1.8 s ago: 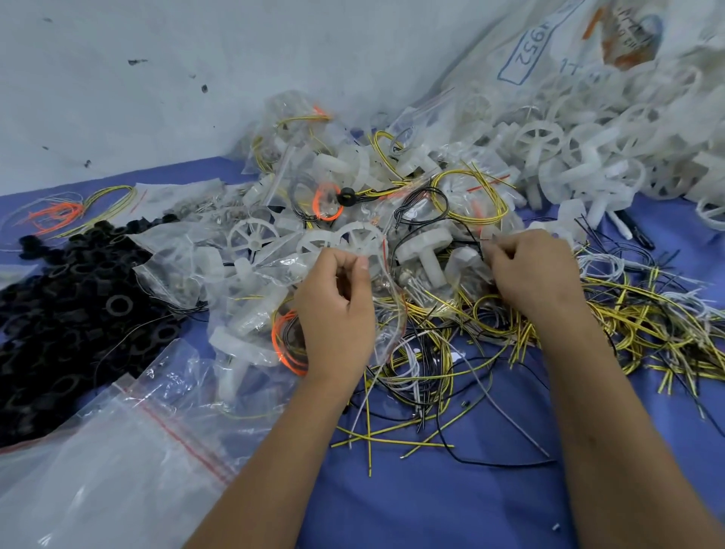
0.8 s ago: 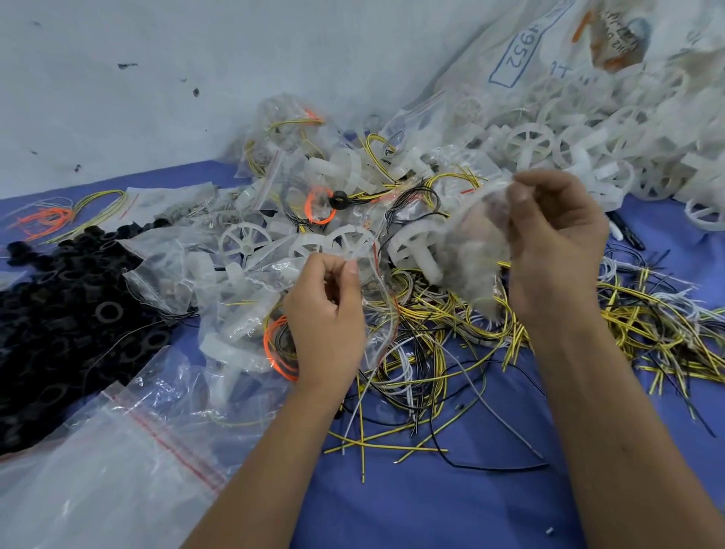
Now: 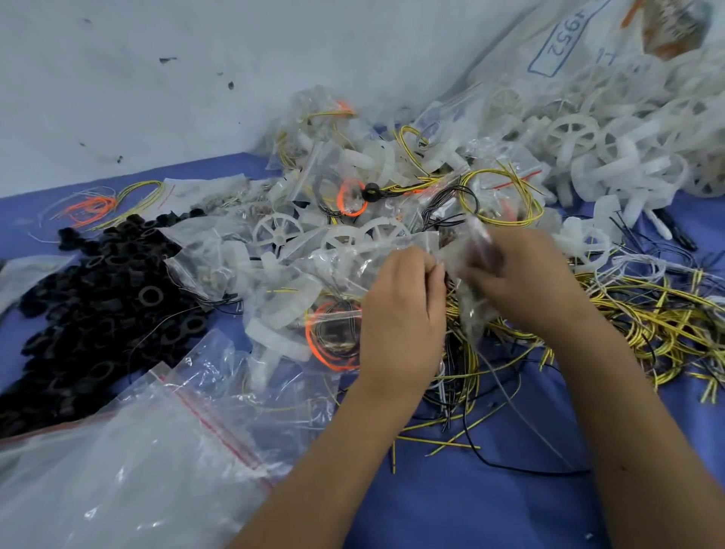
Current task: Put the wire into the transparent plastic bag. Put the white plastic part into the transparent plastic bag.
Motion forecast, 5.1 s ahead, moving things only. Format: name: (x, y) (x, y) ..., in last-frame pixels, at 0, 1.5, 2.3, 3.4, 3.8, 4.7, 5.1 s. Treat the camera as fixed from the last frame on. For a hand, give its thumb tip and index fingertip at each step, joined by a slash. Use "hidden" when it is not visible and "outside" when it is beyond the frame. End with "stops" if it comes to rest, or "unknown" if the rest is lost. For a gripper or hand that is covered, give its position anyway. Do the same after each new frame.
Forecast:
clear zip bag with white wheels and orange wire: (326, 315) (336, 309) (331, 311) (378, 299) (391, 285) (411, 292) (425, 332)
small clear packet of parts: (467, 272) hidden hidden (400, 282) (406, 267) (405, 275) (414, 310)
left hand: (429, 265)/(424, 282) (463, 242)/(459, 249) (424, 229)/(425, 240) (388, 263)/(370, 245) (377, 245)/(359, 259) (406, 264)/(398, 269) (388, 250)/(413, 269)
right hand: (460, 272)/(473, 270) (411, 280)/(411, 283) (407, 264)/(407, 273) (453, 220)/(430, 230) (468, 202)/(452, 218) (457, 215)/(452, 252) (455, 228)/(455, 224)

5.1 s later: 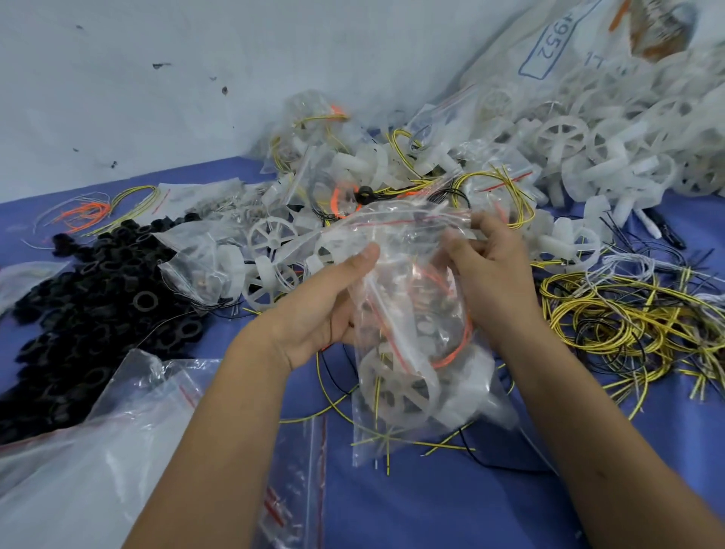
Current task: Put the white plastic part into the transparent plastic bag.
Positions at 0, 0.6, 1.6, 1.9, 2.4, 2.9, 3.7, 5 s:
clear zip bag with white wheels and orange wire: (419, 334) (418, 352) (423, 341) (423, 338) (437, 333) (420, 367) (423, 373) (419, 381)
small clear packet of parts: (408, 311) (407, 329) (412, 321) (412, 323) (428, 322) (402, 344) (408, 350) (410, 359)
left hand: (381, 253)/(406, 271) (344, 245)/(342, 250) (376, 273)/(359, 241) (375, 277)/(355, 240) (432, 313)/(418, 266) (377, 265)/(371, 253) (397, 246)/(387, 229) (411, 261)/(410, 267)
right hand: (447, 230)/(447, 226) (438, 235)/(439, 257) (467, 208)/(458, 226) (477, 201)/(472, 221) (462, 218)/(462, 229) (450, 227)/(446, 238) (438, 238)/(434, 224) (420, 257)/(436, 252)

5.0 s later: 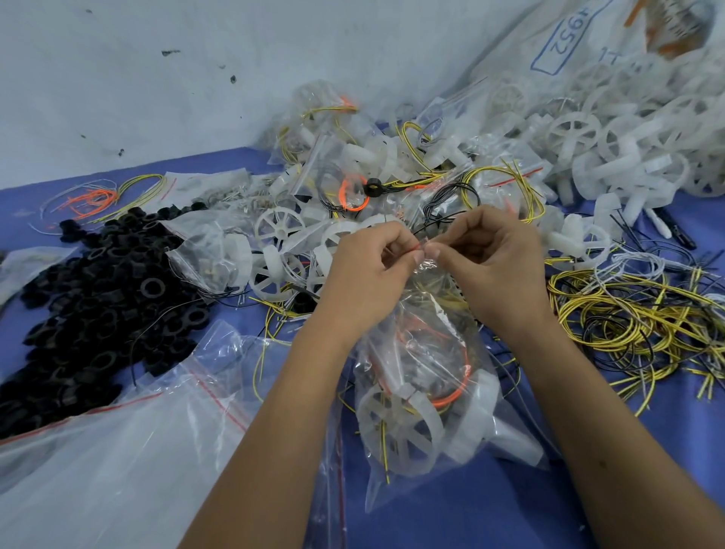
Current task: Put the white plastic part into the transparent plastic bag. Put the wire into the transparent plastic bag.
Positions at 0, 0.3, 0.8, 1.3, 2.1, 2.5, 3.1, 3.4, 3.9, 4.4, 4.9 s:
clear zip bag with white wheels and orange wire: (425, 374) (426, 374) (426, 373) (427, 372) (426, 369) (426, 373) (426, 371) (424, 370) (425, 364) stops
small clear packet of parts: (416, 351) (417, 352) (415, 353) (415, 352) (415, 346) (415, 348) (415, 346) (411, 345) (409, 341) stops
left hand: (420, 253)/(418, 259) (415, 251)/(409, 257) (409, 258)/(408, 261) (404, 261)/(404, 264) (388, 262)/(388, 269) (386, 266)/(382, 272) (386, 264)/(383, 267) (378, 259)/(375, 263) (369, 252)/(366, 256) (355, 248)/(356, 257) (343, 247)/(345, 252)
right hand: (428, 250)/(445, 245) (427, 244)/(421, 245) (422, 248)/(419, 250) (426, 244)/(427, 252) (430, 241)/(427, 249) (421, 249)/(418, 249) (419, 250)/(417, 251) (424, 246)/(422, 247) (431, 241)/(430, 242) (439, 237)/(437, 239) (441, 235)/(439, 239)

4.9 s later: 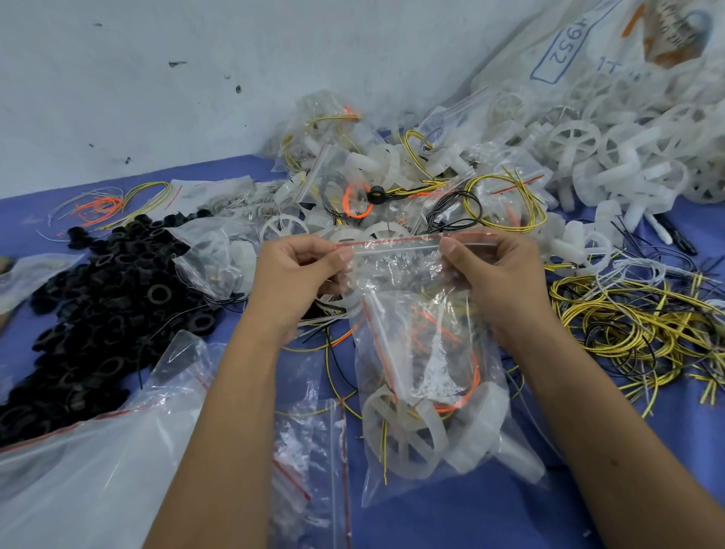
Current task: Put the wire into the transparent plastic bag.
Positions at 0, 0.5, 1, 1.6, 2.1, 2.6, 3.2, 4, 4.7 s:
clear zip bag with white wheels and orange wire: (428, 364) (430, 350) (400, 282) (340, 123) (322, 131) stops
small clear packet of parts: (413, 343) (421, 336) (395, 271) hidden hidden hidden hidden hidden hidden
clear zip bag with red seal: hidden hidden (308, 423) (308, 423) (308, 423) (308, 423) (328, 409) (326, 268) (304, 278)
left hand: (348, 254)/(349, 258) (393, 265)/(389, 277) (390, 274)/(386, 270) (333, 241)/(321, 226) (266, 208)/(280, 214) (243, 206)/(265, 219) (323, 223)/(331, 238) (236, 250)/(223, 267) (424, 267)/(396, 267)
right hand: (444, 242)/(442, 246) (458, 228)/(454, 232) (445, 210)/(412, 258) (353, 62)/(344, 86) (328, 161)/(327, 155) (266, 426)/(295, 371) (375, 292)/(378, 295) (387, 286)/(383, 293) (413, 260)/(411, 274)

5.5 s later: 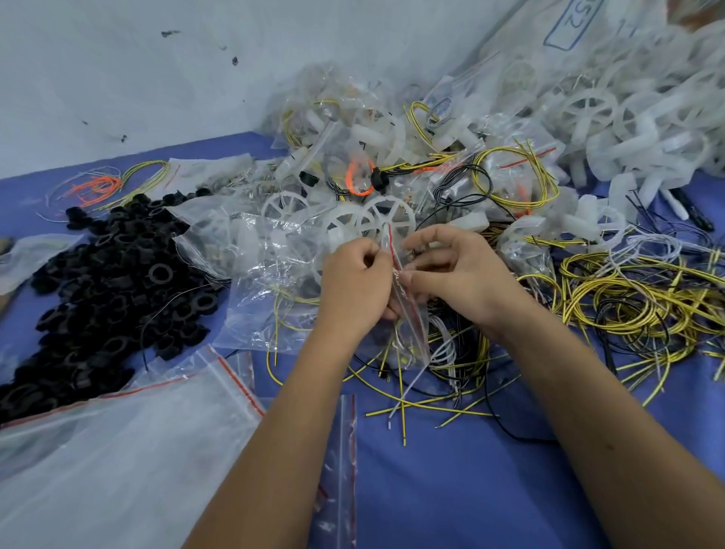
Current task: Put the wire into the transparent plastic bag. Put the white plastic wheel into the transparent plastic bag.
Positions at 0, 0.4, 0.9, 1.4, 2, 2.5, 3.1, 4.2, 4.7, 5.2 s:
clear zip bag with red seal: (306, 289) (306, 298) (300, 311) (300, 307) (306, 295) (312, 304) (309, 303) (315, 282) (297, 295) (324, 283)
coiled yellow wire: (418, 165) (418, 165) (418, 165) (418, 165) (418, 165) (418, 162) (449, 114) (420, 327) (331, 321) (310, 308)
left hand: (378, 252)/(382, 273) (358, 228)/(345, 260) (415, 241)/(374, 237) (414, 286)/(402, 243) (376, 249)/(369, 244) (390, 259)/(386, 254) (388, 257)/(383, 251) (409, 234)/(404, 236) (448, 227)/(441, 229) (455, 224)/(447, 231)
right hand: (403, 279)/(405, 251) (422, 268)/(427, 248) (387, 301)/(402, 281) (396, 308)/(391, 273) (416, 211)/(410, 207) (449, 159)/(446, 150) (483, 106)/(482, 106) (419, 248)/(424, 245) (427, 296)/(393, 275) (413, 322)/(389, 317)

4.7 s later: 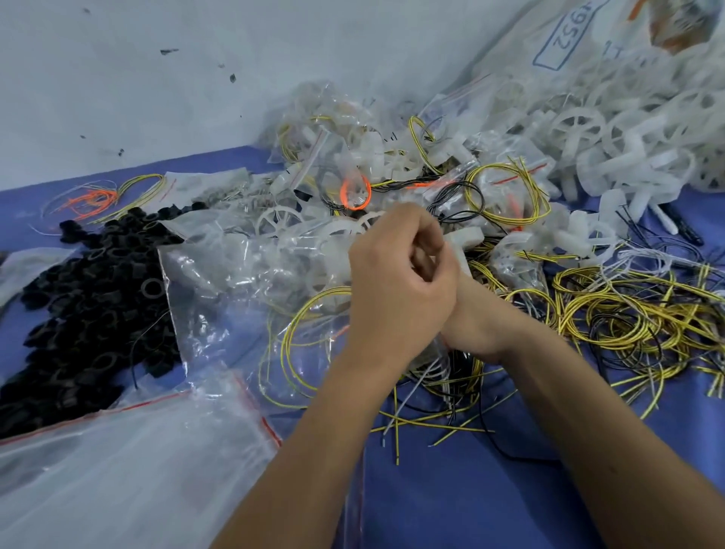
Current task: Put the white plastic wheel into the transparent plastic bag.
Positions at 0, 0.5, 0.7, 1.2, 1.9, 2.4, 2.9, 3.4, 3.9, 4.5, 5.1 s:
clear zip bag with red seal: (289, 311) (316, 299) (313, 298) (299, 307) (310, 340) (311, 341) (309, 341) (307, 338) (303, 330) stops
coiled yellow wire: (323, 337) (301, 326) (304, 329) (289, 342) (283, 362) (282, 359) stops
coiled black wire: (402, 182) (402, 182) (402, 182) (402, 182) (402, 182) (392, 184) (392, 149) (426, 220) (436, 271) (436, 250) (432, 264)
left hand: (440, 244)/(433, 246) (446, 241)/(438, 248) (428, 230)/(420, 239) (383, 251)/(375, 256) (413, 272)/(401, 273) (412, 279)/(404, 281) (411, 280)/(403, 282) (389, 260)/(383, 266) (362, 249)/(353, 246) (380, 248)/(374, 251) (384, 245)/(381, 250)
right hand: (420, 312)/(385, 291) (405, 339)/(380, 334) (397, 301)/(380, 297) (393, 252)/(354, 272) (423, 200)/(424, 217) (417, 181)/(412, 186) (412, 136)/(407, 139) (448, 214)/(452, 218) (449, 259)/(450, 267) (460, 238)/(460, 243) (447, 253)/(448, 259)

